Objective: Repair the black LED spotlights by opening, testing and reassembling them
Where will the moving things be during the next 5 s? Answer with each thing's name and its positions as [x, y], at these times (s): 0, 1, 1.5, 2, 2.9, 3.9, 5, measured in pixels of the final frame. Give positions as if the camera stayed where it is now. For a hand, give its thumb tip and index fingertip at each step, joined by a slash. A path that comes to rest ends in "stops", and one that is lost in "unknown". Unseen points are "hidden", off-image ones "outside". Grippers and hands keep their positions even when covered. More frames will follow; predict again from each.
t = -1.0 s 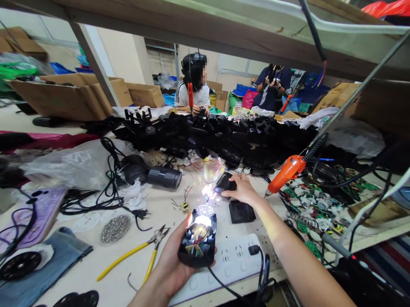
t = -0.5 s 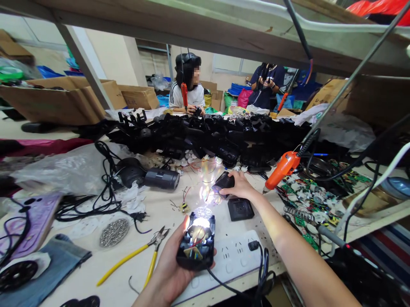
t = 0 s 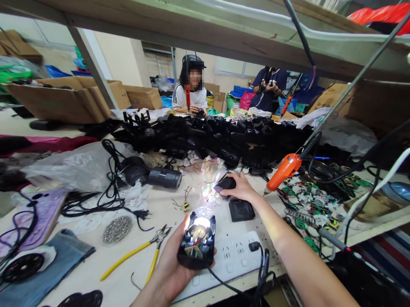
black LED spotlight with cord: [197, 240] [204, 229] [207, 227] [207, 228] [207, 228] [209, 229] [215, 219]
black spotlight housing cover: [225, 183] [206, 216] [208, 217] [208, 218] [209, 220] [210, 220] [218, 213]
left hand: [193, 217]/[206, 228] [192, 210]/[212, 218] [196, 210]/[214, 216] [196, 210]/[213, 218] [195, 211]/[214, 219] [195, 209]/[213, 218] [219, 205]/[219, 207]
right hand: [221, 194]/[226, 177] [212, 246]/[205, 194] [212, 246]/[205, 197] [214, 246]/[205, 199] [214, 249]/[206, 200] [216, 251]/[208, 201] [224, 253]/[211, 195]

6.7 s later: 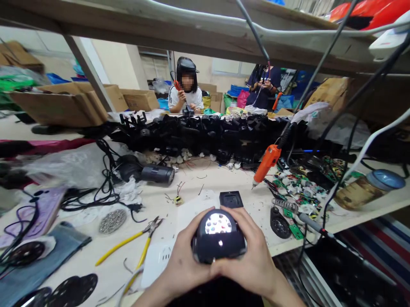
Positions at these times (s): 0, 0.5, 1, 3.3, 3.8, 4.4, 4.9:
black LED spotlight with cord: [218, 236] [208, 274] outside [200, 209] [202, 209] [204, 206] [202, 205]
orange electric screwdriver: [266, 164] [266, 164] [266, 164] [266, 164] [267, 162] [249, 173] [241, 181]
left hand: [221, 265]/[213, 214] [205, 264]/[210, 260] [248, 300]/outside [207, 209]/[201, 202] [204, 208]/[197, 195] [202, 210]/[210, 193] [200, 208]/[209, 191]
right hand: [208, 266]/[220, 208] [266, 266]/[257, 263] [301, 290]/[291, 288] unknown

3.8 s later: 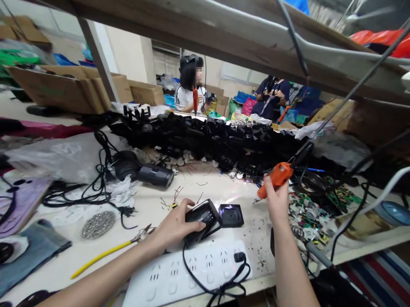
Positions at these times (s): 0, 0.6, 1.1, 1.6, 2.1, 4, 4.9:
orange electric screwdriver: [275, 180] [261, 193] [261, 208] [239, 210] [237, 207] [231, 217] [220, 239]
left hand: [204, 222]/[196, 205] [201, 225]/[211, 204] [200, 221]/[210, 203] [199, 224]/[210, 205] [199, 225]/[210, 207] [201, 223]/[197, 209] [201, 223]/[198, 211]
right hand: [267, 177]/[278, 172] [284, 195]/[251, 178] [255, 203]/[233, 180] [222, 207]/[210, 204] [228, 200]/[214, 199] [216, 206]/[199, 207] [204, 230]/[186, 232]

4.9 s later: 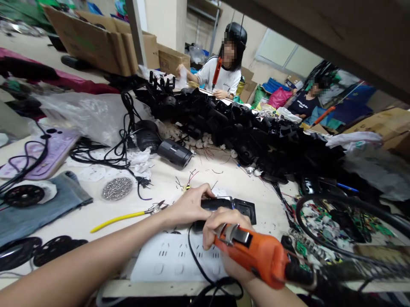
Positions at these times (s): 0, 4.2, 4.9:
black LED spotlight with cord: [214, 211] outside [215, 217]
orange electric screwdriver: [251, 251] [324, 201] [324, 201]
left hand: [215, 213]/[213, 200] outside [218, 220]/[220, 204]
right hand: [237, 238]/[210, 228] outside [310, 221]/[331, 210]

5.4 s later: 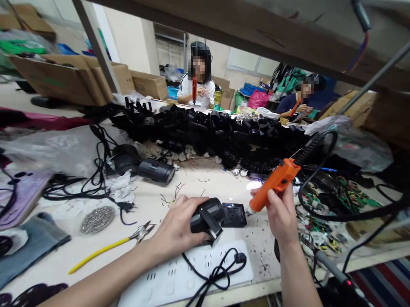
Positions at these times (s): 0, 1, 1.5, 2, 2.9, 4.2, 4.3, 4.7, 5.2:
black LED spotlight with cord: [207, 218] [199, 220] [201, 219] [200, 222] [194, 221] [192, 221] [194, 221] [198, 217] [212, 229]
orange electric screwdriver: [275, 184] [206, 179] [203, 176] [217, 186] [249, 210] [229, 213] [249, 208] [278, 186] [298, 177]
left hand: [206, 234]/[209, 202] [199, 234]/[201, 206] [195, 231]/[202, 207] [193, 230]/[202, 211] [187, 202]/[192, 213] [188, 202]/[193, 217] [188, 203]/[193, 216] [198, 228]/[189, 200] [218, 248]/[206, 212]
right hand: [272, 188]/[272, 174] [247, 176]/[195, 172] [245, 176]/[195, 174] unknown

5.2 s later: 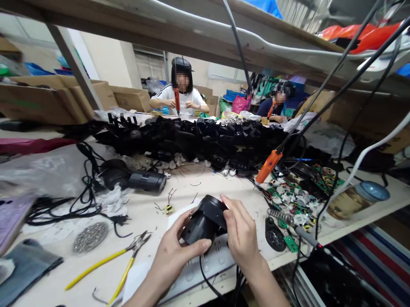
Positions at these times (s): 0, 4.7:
black LED spotlight with cord: [204, 223] [146, 181]
left hand: [211, 237]/[199, 210] [136, 130]/[137, 123]
right hand: [229, 211]/[220, 195] [215, 233]/[213, 222]

